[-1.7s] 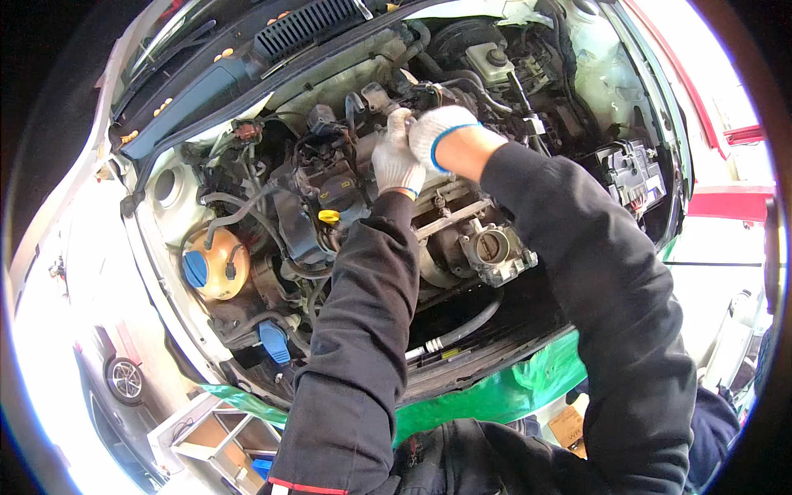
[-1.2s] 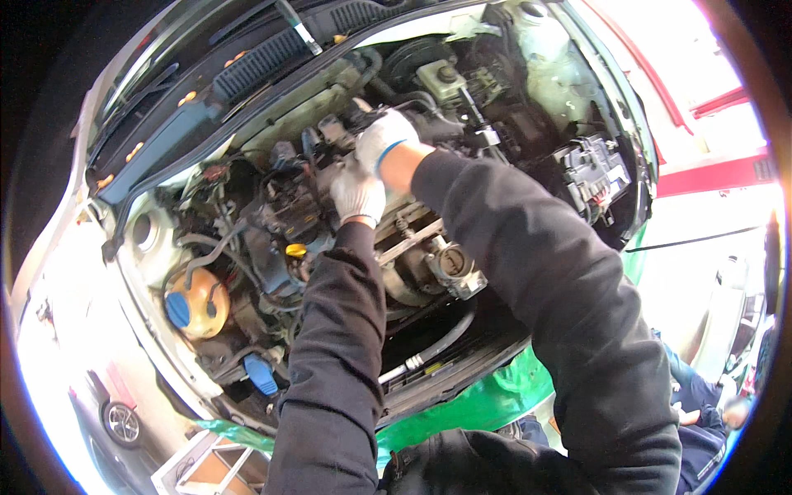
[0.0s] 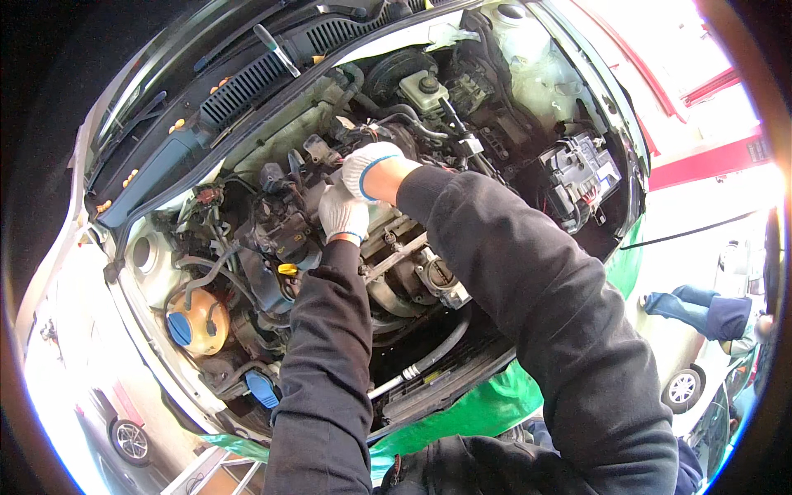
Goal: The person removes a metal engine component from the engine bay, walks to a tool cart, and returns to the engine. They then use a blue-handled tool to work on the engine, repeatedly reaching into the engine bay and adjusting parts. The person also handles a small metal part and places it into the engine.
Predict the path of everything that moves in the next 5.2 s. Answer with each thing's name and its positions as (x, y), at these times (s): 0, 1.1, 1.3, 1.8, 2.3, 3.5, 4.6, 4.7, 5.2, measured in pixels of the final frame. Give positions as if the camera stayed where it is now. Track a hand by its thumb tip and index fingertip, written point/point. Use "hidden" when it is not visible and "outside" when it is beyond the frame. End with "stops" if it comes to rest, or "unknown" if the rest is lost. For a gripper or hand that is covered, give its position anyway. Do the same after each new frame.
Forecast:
long metal spark plug socket: hidden hidden hidden (346, 164) hidden (395, 152) (398, 150) (399, 146) hidden
left hand: (362, 184)/(358, 183) (382, 134)/(376, 129) (381, 138)/(379, 140) (342, 177)/(334, 168) (358, 199)/(358, 191) (405, 156)/(397, 156) stops
right hand: (360, 183)/(360, 181) (357, 126)/(377, 133) (360, 124)/(380, 137) (368, 129)/(360, 139) (359, 141)/(360, 148) (409, 151)/(390, 135) (362, 109)/(362, 116) (310, 101)/(306, 94) (237, 115)/(216, 112)

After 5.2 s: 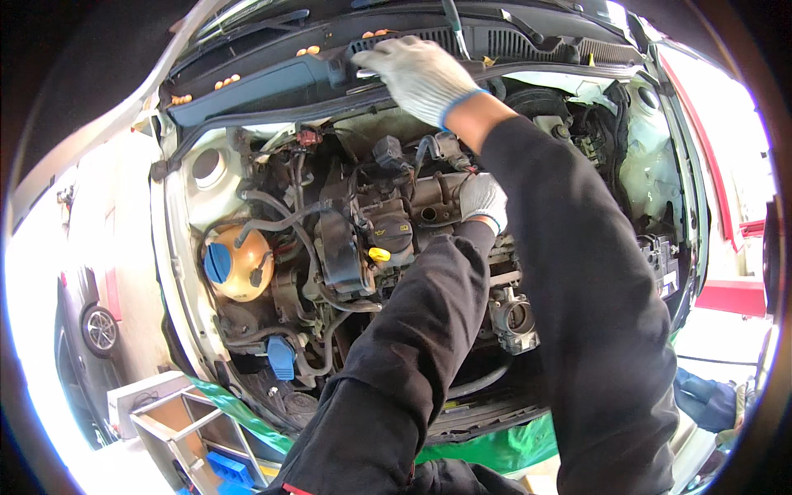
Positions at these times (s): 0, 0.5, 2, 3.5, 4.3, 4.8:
left hand: (513, 189)/(503, 186) (375, 217)/(374, 203) (334, 189)/(331, 182) (332, 185)/(325, 174) (336, 192)/(329, 182) (337, 195)/(332, 184)
right hand: (387, 72)/(363, 58) (498, 170)/(510, 167) (515, 177)/(513, 171) (509, 173)/(510, 169) (503, 184)/(501, 173) (509, 177)/(509, 171)

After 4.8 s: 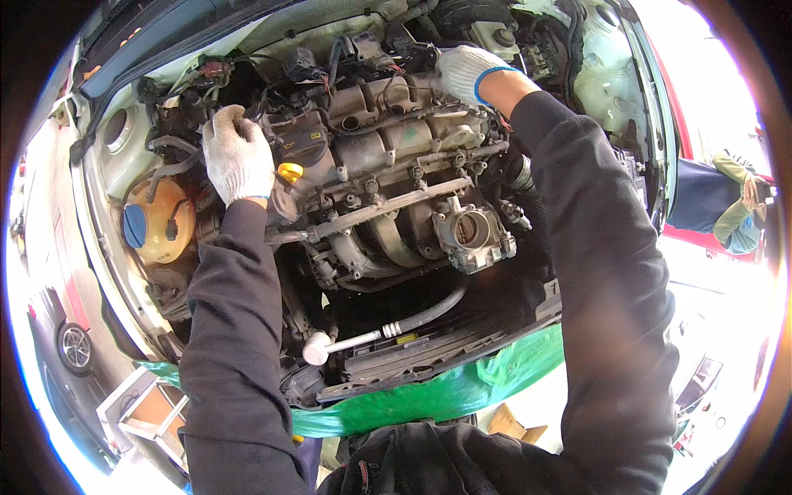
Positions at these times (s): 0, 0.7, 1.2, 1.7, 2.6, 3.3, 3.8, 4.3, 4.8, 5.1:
long metal spark plug socket: hidden hidden (514, 58) (407, 413) outside (156, 425) (167, 436) hidden hidden hidden
left hand: (246, 120)/(239, 110) (246, 120)/(239, 111) (265, 122)/(251, 107) (396, 437)/(387, 413) outside (346, 494)/(354, 489) outside outside (390, 494)/(398, 492) outside/(401, 494)
right hand: (444, 82)/(446, 76) (442, 83)/(439, 74) (570, 42)/(575, 35) (424, 396)/(423, 391) outside (162, 426)/(165, 423) (170, 438)/(167, 431) outside outside outside

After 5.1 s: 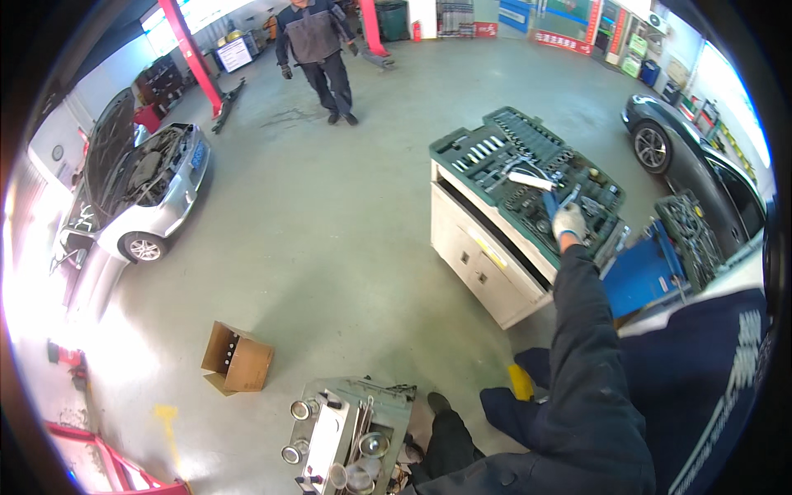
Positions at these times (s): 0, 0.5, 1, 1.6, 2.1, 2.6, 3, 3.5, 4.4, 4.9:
blue rubber hose tool: (552, 208) (556, 222) (554, 172) outside hidden hidden hidden hidden hidden hidden
left hand: (373, 493)/(365, 493) (369, 480)/(363, 484) outside outside outside unknown
right hand: (562, 207)/(565, 207) (562, 211)/(564, 213) (542, 174)/(549, 166) outside unknown

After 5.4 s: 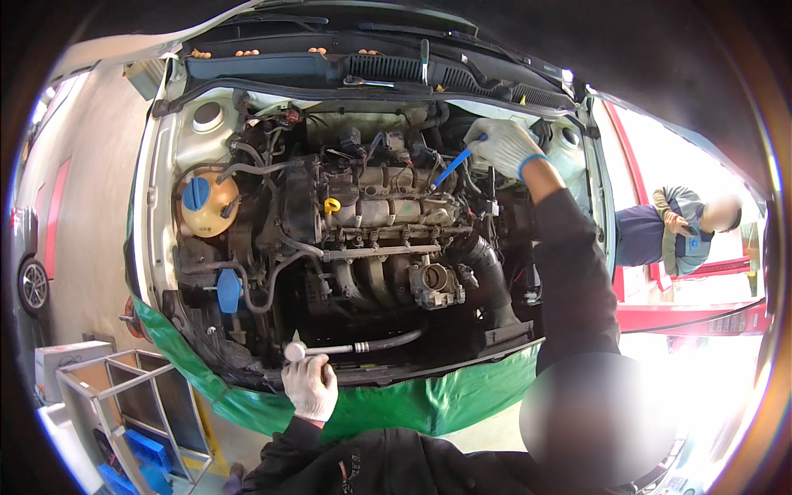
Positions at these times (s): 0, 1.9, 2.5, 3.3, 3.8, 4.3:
blue rubber hose tool: (458, 161) (433, 162) (425, 162) (423, 170) (418, 174) (429, 163)
left hand: (329, 365)/(329, 359) (254, 357)/(252, 353) (254, 357)/(252, 354) (254, 357)/(252, 354) (263, 351)/(259, 347) (262, 348)/(258, 346)
right hand: (473, 148)/(473, 143) (420, 164)/(428, 171) (404, 177)/(419, 181) (406, 187)/(420, 189) (424, 158)/(427, 153) (432, 147)/(433, 142)

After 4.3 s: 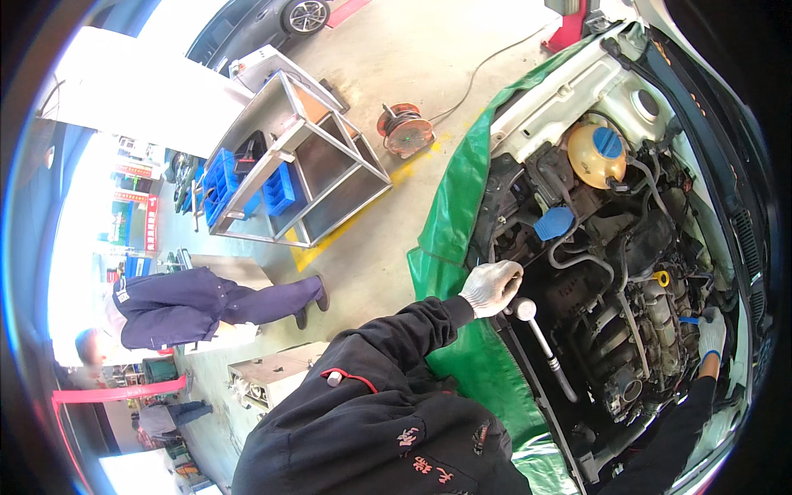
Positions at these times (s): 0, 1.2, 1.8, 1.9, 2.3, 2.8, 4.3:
right hand: (706, 315)/(708, 312) (700, 316)/(705, 319) (700, 320)/(704, 321) (702, 322)/(706, 325) (700, 323)/(706, 328) (700, 321)/(704, 325) (702, 319)/(706, 317)

